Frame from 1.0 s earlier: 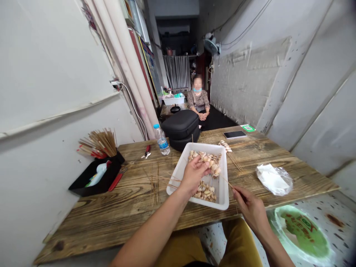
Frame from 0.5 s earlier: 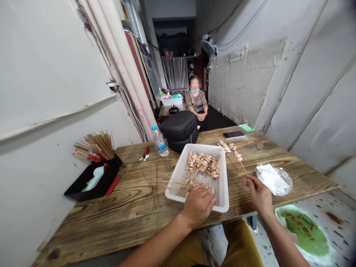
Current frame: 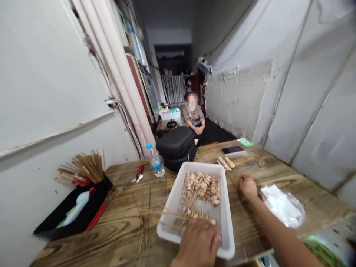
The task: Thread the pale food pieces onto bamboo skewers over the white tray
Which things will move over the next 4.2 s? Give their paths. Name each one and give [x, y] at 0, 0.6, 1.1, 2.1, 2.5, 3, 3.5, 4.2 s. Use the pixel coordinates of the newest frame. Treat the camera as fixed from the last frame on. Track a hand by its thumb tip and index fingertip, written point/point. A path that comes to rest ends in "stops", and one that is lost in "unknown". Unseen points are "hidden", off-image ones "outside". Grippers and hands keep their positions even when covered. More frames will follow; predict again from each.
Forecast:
bamboo skewer with pale food pieces: [235, 170] [231, 164] stops
bamboo skewer with pale food pieces: hidden hidden hidden [199, 174] [216, 162] [197, 198] [199, 197] [204, 189]
left hand: [218, 236]/[219, 237] [220, 236]/[216, 236] [221, 240]/[215, 237] [212, 223]/[215, 210] [194, 225]/[196, 207] [190, 185]/[191, 175] [193, 181]/[201, 182] [209, 189]/[210, 185]

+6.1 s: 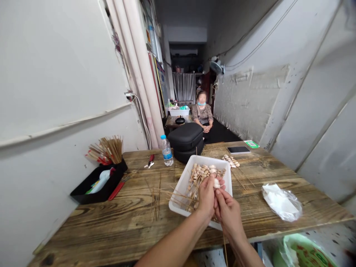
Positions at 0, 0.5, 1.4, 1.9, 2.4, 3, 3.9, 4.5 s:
bamboo skewer with pale food pieces: [216, 182] [215, 185] [229, 184] [221, 187] [221, 182] [221, 184] [240, 185] [241, 189]
left hand: [214, 173]/[218, 176] [212, 168]/[216, 172] [228, 172]/[232, 177] [214, 165]/[219, 168] [216, 163]/[221, 167] [215, 165]/[220, 169] [213, 184]/[216, 181] [208, 190]/[209, 194]
right hand: [216, 190]/[213, 193] [216, 193]/[210, 196] [228, 192]/[225, 191] [223, 196]/[220, 198] [221, 193]/[220, 198] [220, 194]/[218, 196] [240, 194]/[237, 193] [240, 198]/[239, 198]

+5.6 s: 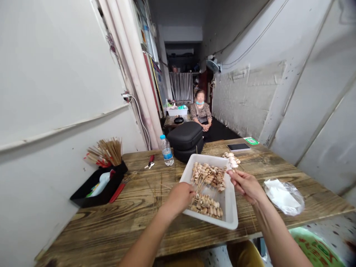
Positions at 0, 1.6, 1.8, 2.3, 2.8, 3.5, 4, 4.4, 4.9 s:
bamboo skewer with pale food pieces: [233, 162] [219, 184] [218, 179] [221, 180] [222, 188] stops
left hand: [196, 194]/[195, 200] [217, 186]/[218, 181] [212, 194]/[215, 195] [222, 184]/[222, 181] [210, 177]/[211, 176] [211, 176]/[209, 174] [215, 177]/[213, 171] stops
right hand: [228, 173]/[232, 181] [220, 184]/[219, 182] [221, 185]/[219, 183] [224, 183]/[222, 185] unknown

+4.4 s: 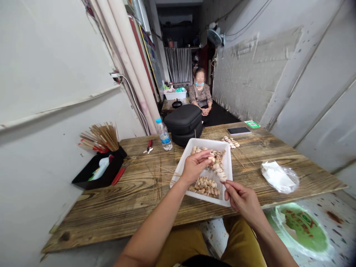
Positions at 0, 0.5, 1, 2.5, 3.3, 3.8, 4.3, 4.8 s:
bamboo skewer with pale food pieces: [219, 171] [220, 172] [220, 174] [221, 173] [224, 167] [234, 169] [238, 168] [226, 161]
left hand: [213, 161]/[212, 151] [212, 161]/[212, 151] [212, 163]/[218, 155] [216, 163]/[214, 158] [213, 168]/[214, 165] [214, 189]/[213, 188] [218, 185]/[214, 186] [225, 178]/[229, 180]
right hand: [225, 184]/[220, 183] [227, 186]/[221, 184] [226, 186]/[221, 186] [226, 188]/[221, 185] [229, 180]/[222, 180] [237, 179]/[230, 179] [240, 179]/[235, 182] [227, 173]/[225, 172]

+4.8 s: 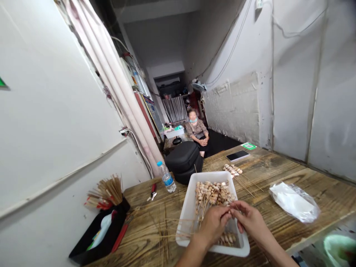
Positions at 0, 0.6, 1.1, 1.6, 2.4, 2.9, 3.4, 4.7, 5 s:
bamboo skewer with pale food pieces: [227, 194] [232, 192] [232, 190] [236, 194] [233, 194] [229, 189] [225, 199] [218, 204] [215, 204]
left hand: [231, 215]/[236, 217] [212, 205]/[216, 200] [210, 221]/[210, 217] [219, 220]/[221, 215] [219, 213]/[221, 216] [219, 201]/[217, 207] [226, 206]/[224, 210] [213, 195]/[215, 196] [201, 192]/[204, 189]
right hand: [230, 208]/[230, 207] [231, 203]/[233, 207] [235, 204]/[236, 205] [239, 206]/[237, 207] [236, 206]/[235, 205] [231, 199]/[230, 197] [225, 201]/[225, 201] [220, 204]/[220, 206] [226, 215]/[227, 217]

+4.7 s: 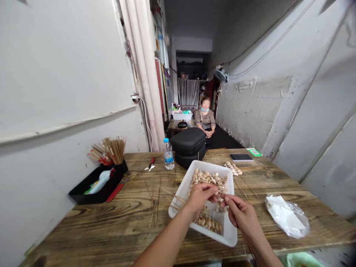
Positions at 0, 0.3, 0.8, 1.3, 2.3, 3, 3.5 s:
bamboo skewer with pale food pieces: [220, 197] [218, 195] [217, 197] [218, 196] [216, 192] [211, 188] [213, 186]
left hand: [219, 187]/[218, 188] [207, 180]/[209, 178] [209, 186]/[209, 182] [212, 187]/[211, 183] [210, 180]/[213, 183] [214, 183]/[214, 183] [216, 184]/[216, 181]
right hand: [225, 197]/[221, 198] [227, 209]/[224, 210] [226, 213]/[223, 217] [227, 213]/[224, 220] [225, 210]/[222, 208] [228, 224]/[222, 224] [230, 222]/[225, 224]

